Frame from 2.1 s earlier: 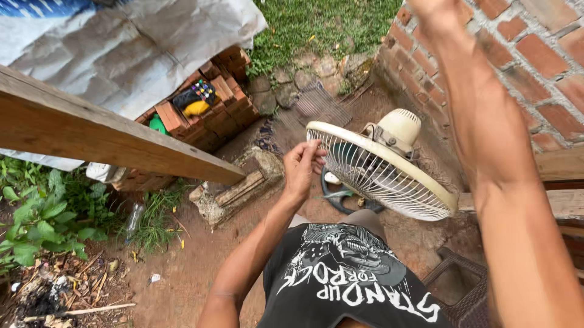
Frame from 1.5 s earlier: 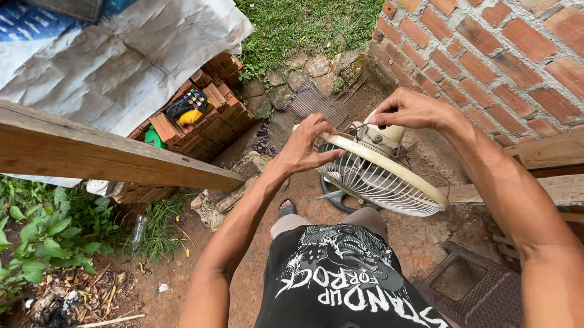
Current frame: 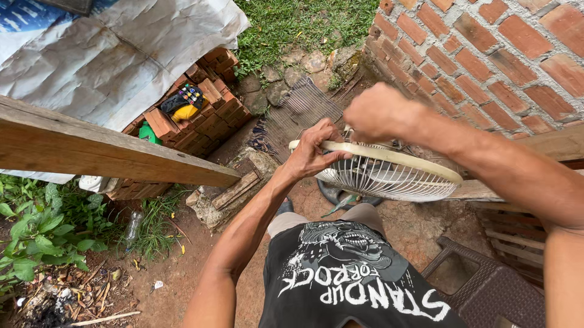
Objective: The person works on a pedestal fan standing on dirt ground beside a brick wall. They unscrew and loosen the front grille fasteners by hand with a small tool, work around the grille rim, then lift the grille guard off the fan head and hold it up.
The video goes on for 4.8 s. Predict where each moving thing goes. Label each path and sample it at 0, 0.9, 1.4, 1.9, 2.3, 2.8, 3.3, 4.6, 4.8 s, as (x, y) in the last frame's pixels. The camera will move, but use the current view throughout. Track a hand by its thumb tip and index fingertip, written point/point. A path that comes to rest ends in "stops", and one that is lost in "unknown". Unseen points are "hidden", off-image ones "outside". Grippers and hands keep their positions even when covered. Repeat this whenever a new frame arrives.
round cream wire front fan grille: (381, 173) (374, 177) (374, 179) (374, 176) (376, 173) (379, 172) (375, 174) (356, 166) (355, 165)
pedestal fan with cream motor and black base: (372, 150) (373, 139) (377, 140) (377, 142) (376, 134) (386, 134) (386, 127) (384, 128) (379, 129)
small black-handled screwdriver: (349, 130) (352, 130) (349, 132) (345, 130) (372, 135) (407, 143) (405, 140) (445, 166) (428, 147)
left hand: (350, 160)/(340, 145) (356, 163)/(326, 142) (360, 165)/(328, 144) (358, 162)/(325, 141) (364, 157)/(329, 139) (373, 156)/(348, 132) (394, 176)/(387, 152) (398, 182)/(389, 158) (396, 183)/(384, 157)
right hand: (355, 135)/(373, 125) (356, 129)/(375, 130) (352, 132)/(372, 129) (353, 129)/(378, 121) (384, 124)/(395, 124) (401, 164)/(409, 144) (399, 148)/(403, 149) (432, 169)/(428, 163) (415, 154)/(411, 149)

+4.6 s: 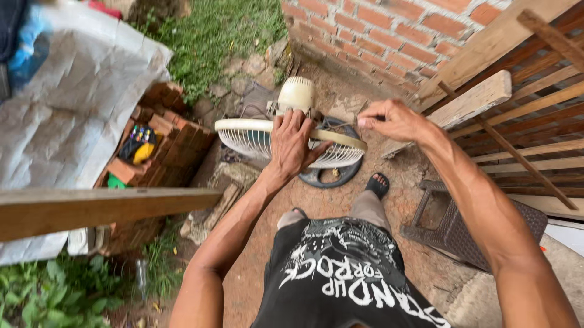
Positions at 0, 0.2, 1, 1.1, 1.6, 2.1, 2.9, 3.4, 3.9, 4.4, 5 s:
small black-handled screwdriver: (372, 118) (351, 106) (317, 112) (314, 112) (307, 115) (321, 113) (320, 115) (323, 101) (320, 101) (323, 105) (320, 109)
left hand: (330, 146)/(313, 128) (328, 147)/(308, 129) (316, 145)/(293, 127) (314, 146)/(292, 129) (311, 152)/(287, 134) (311, 154)/(287, 134) (310, 154)/(287, 134) (311, 151)/(296, 131) (307, 132)/(299, 128) (304, 130)/(298, 126) (306, 149)/(294, 132)
right hand: (362, 124)/(359, 120) (342, 116)/(339, 113) (319, 114)/(317, 112) (314, 115)/(312, 113) (312, 122)/(311, 113) (320, 124)/(316, 118) (318, 115)/(325, 118) (318, 113)/(319, 110) (318, 111)/(321, 95) (322, 114)/(323, 109) (318, 122)/(316, 118)

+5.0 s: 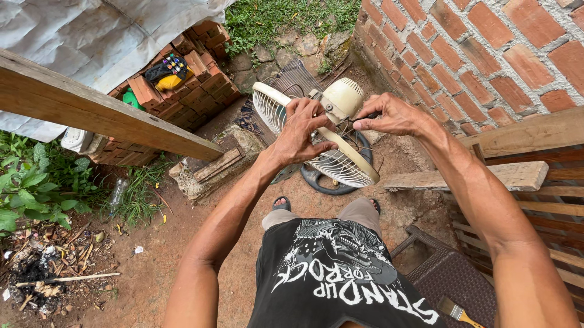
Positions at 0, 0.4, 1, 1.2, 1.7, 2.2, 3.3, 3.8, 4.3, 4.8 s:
round cream wire front fan grille: (315, 138) (314, 138) (320, 141) (324, 141) (326, 135) (317, 123) (311, 125) (312, 129) (317, 131) (319, 134)
pedestal fan with cream motor and black base: (339, 105) (340, 105) (341, 105) (344, 104) (352, 104) (346, 107) stops
small black-handled screwdriver: (365, 118) (353, 123) (363, 129) (366, 131) (376, 136) (370, 139) (361, 149) (365, 150) (395, 149) (428, 148)
left hand: (336, 151)/(332, 130) (334, 154)/(331, 134) (342, 149)/(339, 129) (344, 146)/(342, 128) (350, 141)/(353, 122) (365, 181)/(380, 171) (370, 190)/(377, 180) (368, 191)/(378, 180) (376, 191)/(382, 180) (382, 192)/(388, 182)
right hand: (358, 131)/(356, 125) (350, 133)/(351, 124) (370, 146)/(375, 143) (377, 151)/(380, 150) (373, 144)/(374, 147) (367, 144)/(373, 151) (360, 152)/(371, 162) (368, 152)/(381, 161) (381, 150)/(397, 160) (376, 156)/(399, 163)

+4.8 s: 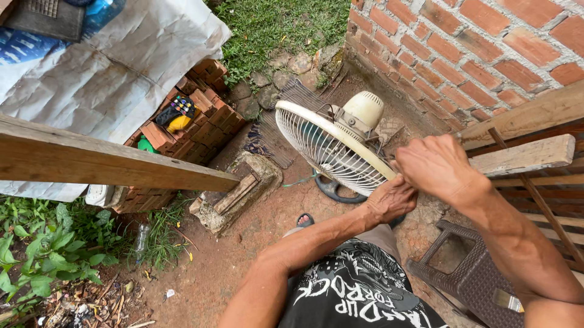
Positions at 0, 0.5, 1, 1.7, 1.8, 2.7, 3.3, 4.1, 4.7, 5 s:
round cream wire front fan grille: (332, 149) (331, 143) (331, 141) (335, 141) (338, 140) (356, 135) (360, 134) (368, 135) (370, 143) (371, 141)
small black-handled screwdriver: (447, 143) (487, 135) (432, 166) (410, 152) (414, 154) (462, 145) (473, 143) (485, 148) (489, 151) (486, 154)
left hand: (405, 194)/(408, 183) (403, 195)/(400, 186) (427, 190)/(429, 175) (300, 182)/(303, 187) (315, 181)/(320, 186) (351, 145)/(358, 140) (353, 139)/(368, 138) (352, 137)/(365, 135) (345, 139)/(358, 137) (327, 139)/(339, 136)
right hand: (396, 160)/(420, 163) (464, 129)/(471, 146) (409, 160)/(417, 157) (402, 152)/(401, 154) (405, 153)/(405, 155) (449, 146)/(445, 158) (460, 143)/(453, 154) (472, 147)/(466, 165) (473, 150)/(470, 168) (473, 152)/(468, 168)

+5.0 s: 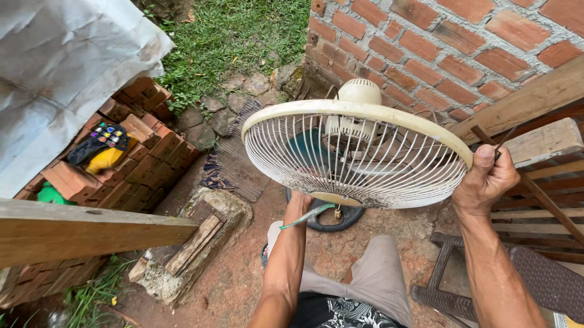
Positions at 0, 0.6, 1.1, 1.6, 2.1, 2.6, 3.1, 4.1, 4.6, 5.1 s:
round cream wire front fan grille: (354, 155) (340, 163) (338, 170) (315, 211) (311, 257) (322, 267) (316, 263) (245, 230) (208, 229) (232, 223)
small black-handled screwdriver: (498, 149) (457, 159) (449, 181) (443, 229) (436, 280) (444, 253) (431, 271) (366, 227) (334, 235) (370, 232)
left hand: (299, 160)/(312, 155) (239, 137)/(277, 140) (252, 137)/(282, 142) (226, 153)/(252, 155) (219, 211)/(240, 203) (216, 282)/(224, 242) (226, 271)/(230, 219) (187, 251)/(164, 192) (88, 292)/(69, 222) (91, 266)/(85, 204)
right hand: (487, 148)/(477, 169) (449, 153)/(440, 163) (445, 172)/(443, 168) (430, 228)/(417, 233) (427, 269)/(415, 269) (456, 239)/(434, 230) (440, 255)/(429, 257) (350, 226)/(360, 220) (311, 225)/(325, 232) (353, 225)/(352, 214)

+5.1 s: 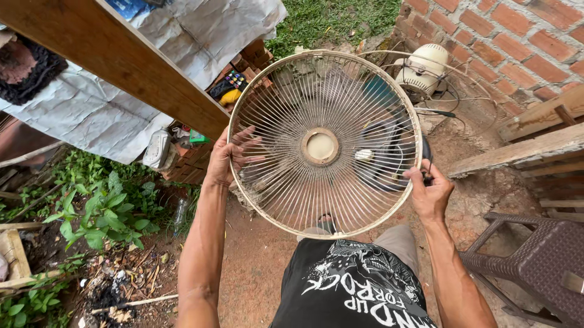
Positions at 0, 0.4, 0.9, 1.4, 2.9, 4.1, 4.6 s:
round cream wire front fan grille: (322, 146) (340, 141) (338, 142) (332, 130) (302, 163) (291, 150) (296, 147)
small black-handled screwdriver: (426, 175) (454, 173) (452, 172) (444, 169) (398, 129) hidden hidden
left hand: (240, 151)/(239, 116) (255, 149)/(257, 117) (253, 139)/(254, 117) (251, 147)/(249, 114) (285, 81)/(264, 83) (321, 53)/(301, 46) (325, 54)/(298, 53)
right hand: (412, 167)/(414, 160) (439, 161)/(443, 156) (438, 161)/(439, 156) (432, 158)/(432, 153) (381, 124)/(383, 130) (373, 68)/(385, 76) (377, 69)/(400, 81)

